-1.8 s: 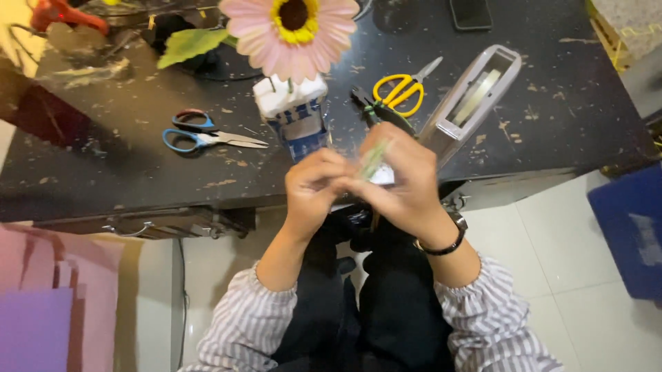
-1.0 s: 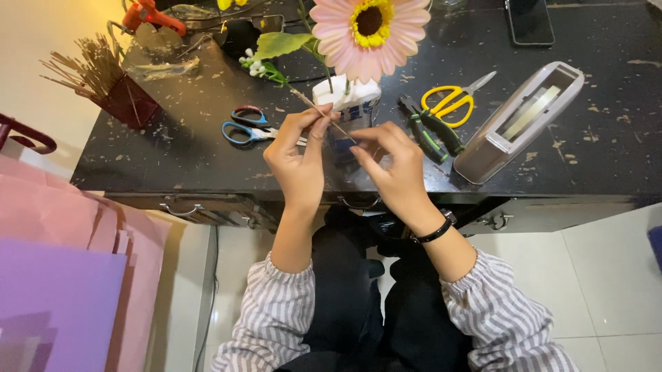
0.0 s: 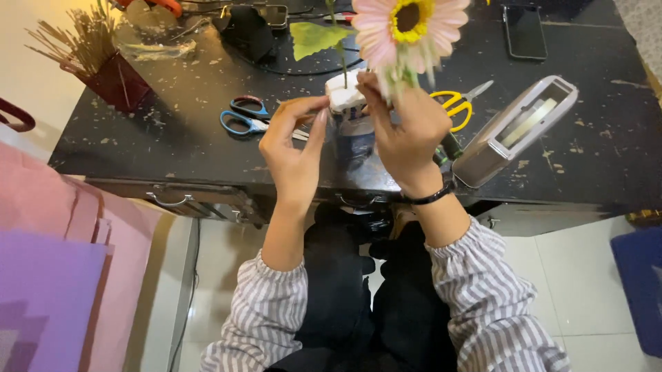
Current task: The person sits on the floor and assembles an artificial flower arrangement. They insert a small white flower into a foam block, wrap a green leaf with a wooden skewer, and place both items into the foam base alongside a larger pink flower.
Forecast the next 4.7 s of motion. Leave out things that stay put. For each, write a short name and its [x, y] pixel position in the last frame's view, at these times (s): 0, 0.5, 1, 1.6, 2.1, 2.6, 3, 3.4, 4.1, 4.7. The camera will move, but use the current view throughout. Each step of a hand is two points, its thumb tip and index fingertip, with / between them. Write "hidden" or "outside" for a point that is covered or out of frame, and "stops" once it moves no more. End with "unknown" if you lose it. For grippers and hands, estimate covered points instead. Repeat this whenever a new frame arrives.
small white flower sprig on a stick: [391, 81] [363, 27] [331, 21] [333, 57] [326, 35] [330, 36] hidden hidden hidden hidden
left hand: [325, 109]/[327, 100] [342, 77]/[344, 64] [343, 71]/[342, 66] [335, 68]/[335, 62] [332, 65]/[336, 56] [339, 68]/[342, 61] [343, 79]/[341, 76] [348, 81]/[344, 82] [315, 63]/[315, 41] [337, 72]/[337, 73]
right hand: [361, 85]/[366, 82] [358, 78]/[361, 70] [356, 83]/[364, 78] [350, 114]/[388, 64] [351, 117]/[393, 65] [352, 118]/[391, 65] [352, 117]/[391, 63] [352, 116]/[390, 62] [350, 119]/[396, 61] [349, 120]/[387, 64]

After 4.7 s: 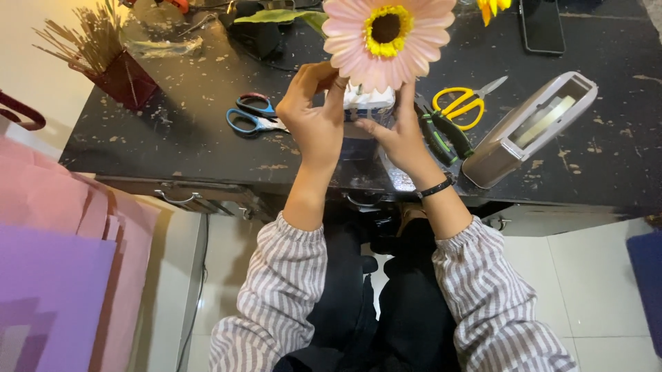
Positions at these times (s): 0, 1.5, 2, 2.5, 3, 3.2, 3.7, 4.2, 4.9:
small white flower sprig on a stick: hidden [313, 24] [341, 71] stops
green artificial leaf: [275, 17] [275, 17] [275, 17] [281, 60] [282, 29] [282, 29] [335, 34] [292, 56] [295, 88]
black and green pliers: [443, 134] [443, 134] [443, 134] [443, 134] [443, 134] [443, 134] [443, 134] [429, 122] [342, 119]
left hand: [343, 70]/[342, 71] [337, 66]/[337, 64] [315, 44]/[271, 26] [269, 46]/[289, 39] [337, 64]/[317, 42] [337, 59]/[327, 47] [339, 54]/[331, 51] [332, 50]/[305, 22] [308, 58]/[303, 56]
right hand: [355, 118]/[395, 60] [356, 118]/[392, 64] [356, 122]/[391, 65] [359, 122]/[390, 70] [359, 121]/[385, 75] [358, 120]/[386, 72] [404, 144]/[443, 94] [431, 134]/[443, 133] [366, 138]/[356, 153]

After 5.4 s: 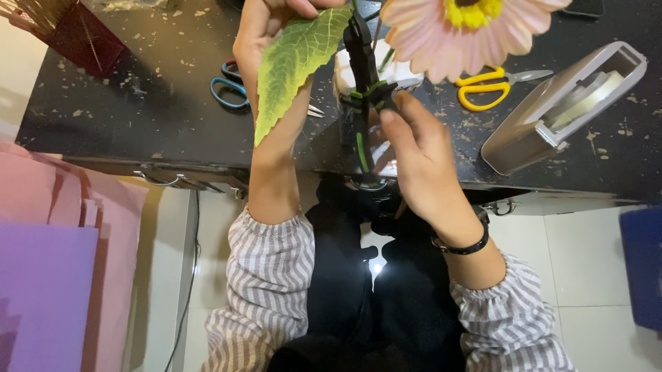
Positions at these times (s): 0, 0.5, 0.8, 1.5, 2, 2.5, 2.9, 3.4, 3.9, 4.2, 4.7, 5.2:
small white flower sprig on a stick: [376, 33] [376, 33] [376, 33] outside outside outside outside hidden hidden hidden hidden hidden
green artificial leaf: [294, 60] [290, 43] [293, 2] [291, 7] outside outside outside [302, 18] [287, 20] [301, 15] [293, 20] [313, 26]
black and green pliers: [367, 95] [378, 91] [370, 116] [389, 128] [468, 124] [449, 88] [466, 116] stops
left hand: [320, 23]/[309, 16] [337, 18]/[325, 8] [317, 12]/outside [377, 42]/[338, 11] [375, 22]/outside [377, 27]/outside [372, 36]/[334, 3] [385, 30]/[362, 19] [372, 32]/[356, 22] [379, 37]/[349, 11] [369, 23]/[348, 15] [376, 40]/[350, 25]
right hand: [384, 114]/[382, 123] [374, 113]/[351, 122] [369, 139]/[351, 141] [381, 151]/[370, 141] [446, 143]/[446, 131] [431, 108]/[463, 95] [393, 106]/[439, 43] [371, 95]/[406, 46] [371, 98]/[403, 48] [371, 97]/[408, 36] stops

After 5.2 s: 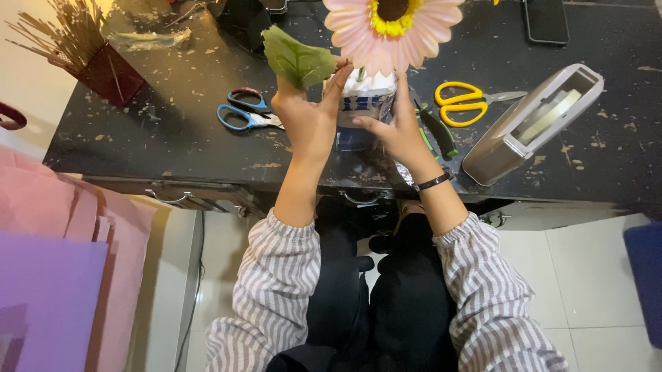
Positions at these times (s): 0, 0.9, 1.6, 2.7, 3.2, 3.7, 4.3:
green artificial leaf: [297, 58] [241, 12] [297, 24] [298, 8] outside [284, 10] [289, 98]
left hand: [349, 67]/[328, 57] [293, 54]/[285, 27] [304, 63]/[285, 61] [335, 32]/[342, 36] [325, 30]/[321, 6] [321, 38]/[324, 25] [323, 130]/[322, 113]
right hand: [353, 116]/[384, 65] [353, 116]/[378, 74] [352, 117]/[385, 67] [352, 117]/[387, 68] [353, 117]/[379, 71] [356, 122]/[386, 75] [393, 142]/[401, 114]

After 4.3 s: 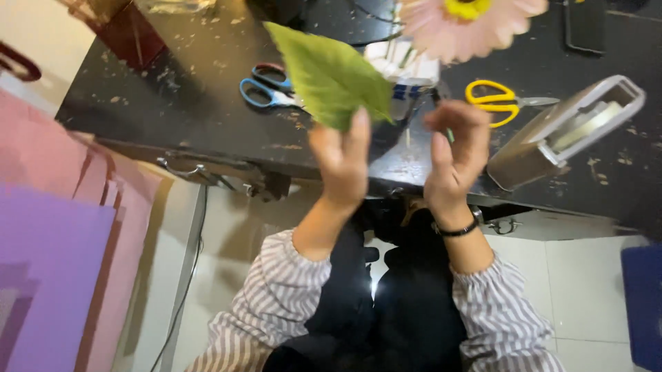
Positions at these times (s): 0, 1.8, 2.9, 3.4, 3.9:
green artificial leaf: [331, 77] [186, 189] [232, 170] [250, 161] [226, 144]
left hand: [363, 115]/[363, 97] [228, 176]/[225, 176] [278, 161]/[276, 158] [295, 156]/[287, 149] [265, 156]/[263, 153]

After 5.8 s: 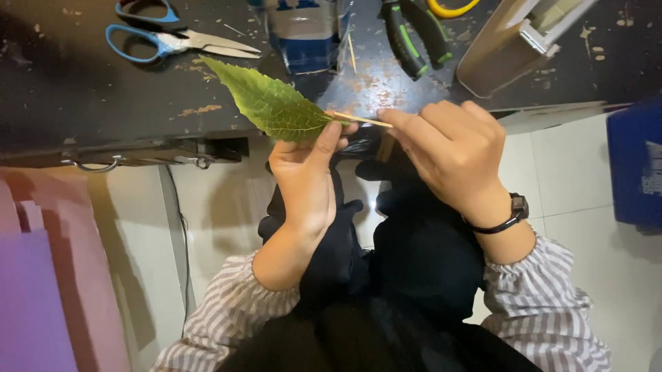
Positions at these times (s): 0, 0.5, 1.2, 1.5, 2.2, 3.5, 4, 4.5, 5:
green artificial leaf: [271, 103] [323, 93] [391, 64] [432, 42] [471, 40] [467, 45] [494, 42] [498, 30] [478, 33]
thin wooden skewer: [372, 122] [437, 113] [506, 94] [515, 84] [547, 80] [545, 91] [548, 95] [587, 124] [575, 127]
left hand: [337, 126]/[332, 116] [381, 109]/[375, 102] [450, 83]/[441, 74] [479, 76]/[476, 66] [513, 82]/[514, 72] [505, 87]/[507, 77] [523, 88]/[522, 74] [524, 83]/[471, 80] [524, 73]/[509, 35]
right hand: [391, 120]/[388, 115] [464, 114]/[480, 104] [588, 45]/[574, 44] [561, 26]/[550, 38] [536, 75]/[539, 80] [533, 76]/[584, 73] [547, 80]/[550, 83] [545, 71]/[554, 89] [548, 85]/[540, 92]

